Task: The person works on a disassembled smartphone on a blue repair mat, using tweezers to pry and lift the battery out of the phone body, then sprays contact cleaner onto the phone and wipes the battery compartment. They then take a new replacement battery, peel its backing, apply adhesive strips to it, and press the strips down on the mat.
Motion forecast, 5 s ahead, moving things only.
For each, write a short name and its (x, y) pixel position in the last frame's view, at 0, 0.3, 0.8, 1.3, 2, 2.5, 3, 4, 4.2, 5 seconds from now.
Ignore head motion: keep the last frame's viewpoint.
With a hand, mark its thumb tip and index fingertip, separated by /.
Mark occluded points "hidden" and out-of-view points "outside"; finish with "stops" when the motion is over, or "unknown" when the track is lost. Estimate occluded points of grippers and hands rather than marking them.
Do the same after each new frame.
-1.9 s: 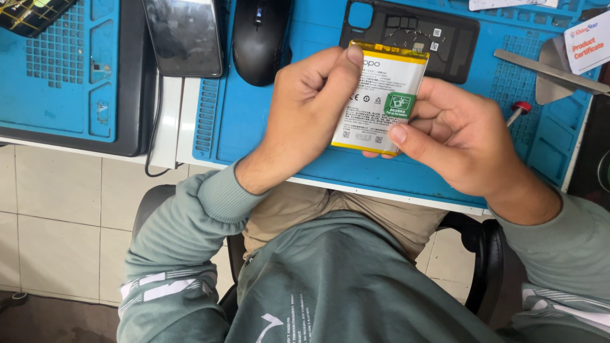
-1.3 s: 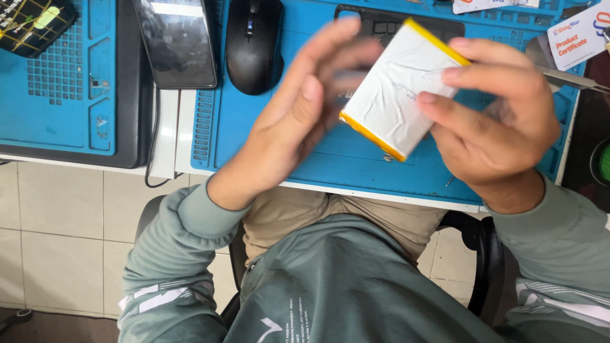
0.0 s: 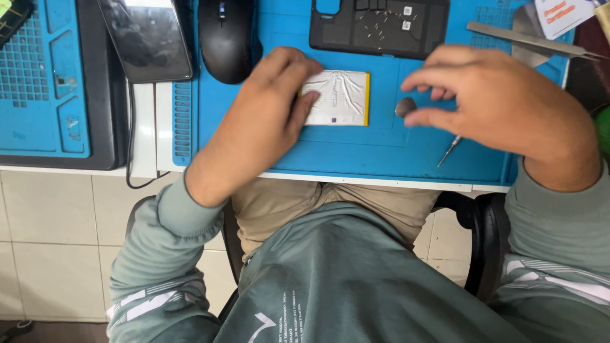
white phone battery with yellow edges: (335, 98) (333, 97) (333, 98) (335, 100) (332, 100) (322, 106) (332, 99) (324, 102) (328, 100) (332, 98)
small round metal coin: (405, 107) (405, 111) (353, 90) (352, 93) (339, 98) (313, 90) (308, 123) (322, 87) (320, 80) (359, 89)
left hand: (316, 96)/(320, 65) (316, 129)/(316, 70) (310, 137)/(313, 95) (306, 139)/(313, 99) (304, 140)/(313, 99) (303, 134)/(295, 62) (290, 132)/(294, 62) stops
right hand: (407, 115)/(406, 82) (405, 120)/(413, 103) (359, 115)/(352, 94) (366, 129)/(351, 100) (366, 134)/(342, 106) (343, 132)/(315, 102) (342, 138)/(310, 125) (343, 129)/(326, 96) (343, 129)/(325, 88) (369, 128)/(364, 94)

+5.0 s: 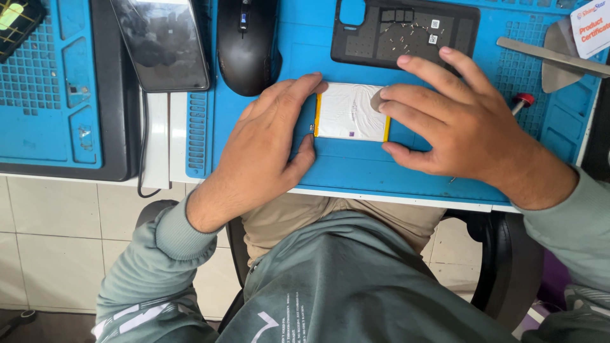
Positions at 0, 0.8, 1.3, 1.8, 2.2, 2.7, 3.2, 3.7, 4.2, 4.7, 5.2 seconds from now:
small round metal coin: (378, 101) (352, 121) (382, 122) (363, 88) (340, 112) (380, 123) (346, 102) (368, 124) (408, 104) (382, 106) (375, 94)
precision screwdriver with red cap: (516, 110) (516, 110) (516, 110) (516, 110) (516, 110) (516, 110) (499, 119) (487, 107) (489, 99) (490, 92) (490, 92)
left hand: (308, 143)/(316, 74) (307, 142)/(319, 75) (307, 143)/(319, 76) (307, 142)/(319, 76) (307, 142)/(319, 76) (306, 142)/(319, 76) (308, 141)/(320, 76) (308, 142)/(321, 75) (335, 127)/(335, 94) (328, 104)/(334, 79) (349, 164)/(357, 118)
right hand: (387, 140)/(384, 106) (381, 148)/(353, 128) (403, 147)/(383, 127) (384, 134)/(364, 97) (367, 151)/(341, 119) (402, 157)/(380, 130) (372, 141)/(346, 107) (388, 158)/(370, 128) (422, 97)/(418, 93) (401, 112)/(390, 108) (394, 128)/(376, 103)

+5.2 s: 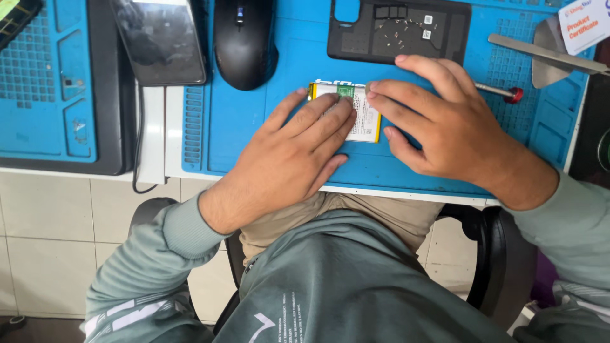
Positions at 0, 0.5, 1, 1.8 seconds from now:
small round metal coin: (370, 91) (355, 89) (374, 98) (364, 91)
right hand: (389, 126)/(371, 100) (388, 124)/(355, 100) (408, 130)/(375, 108) (394, 113)/(365, 103)

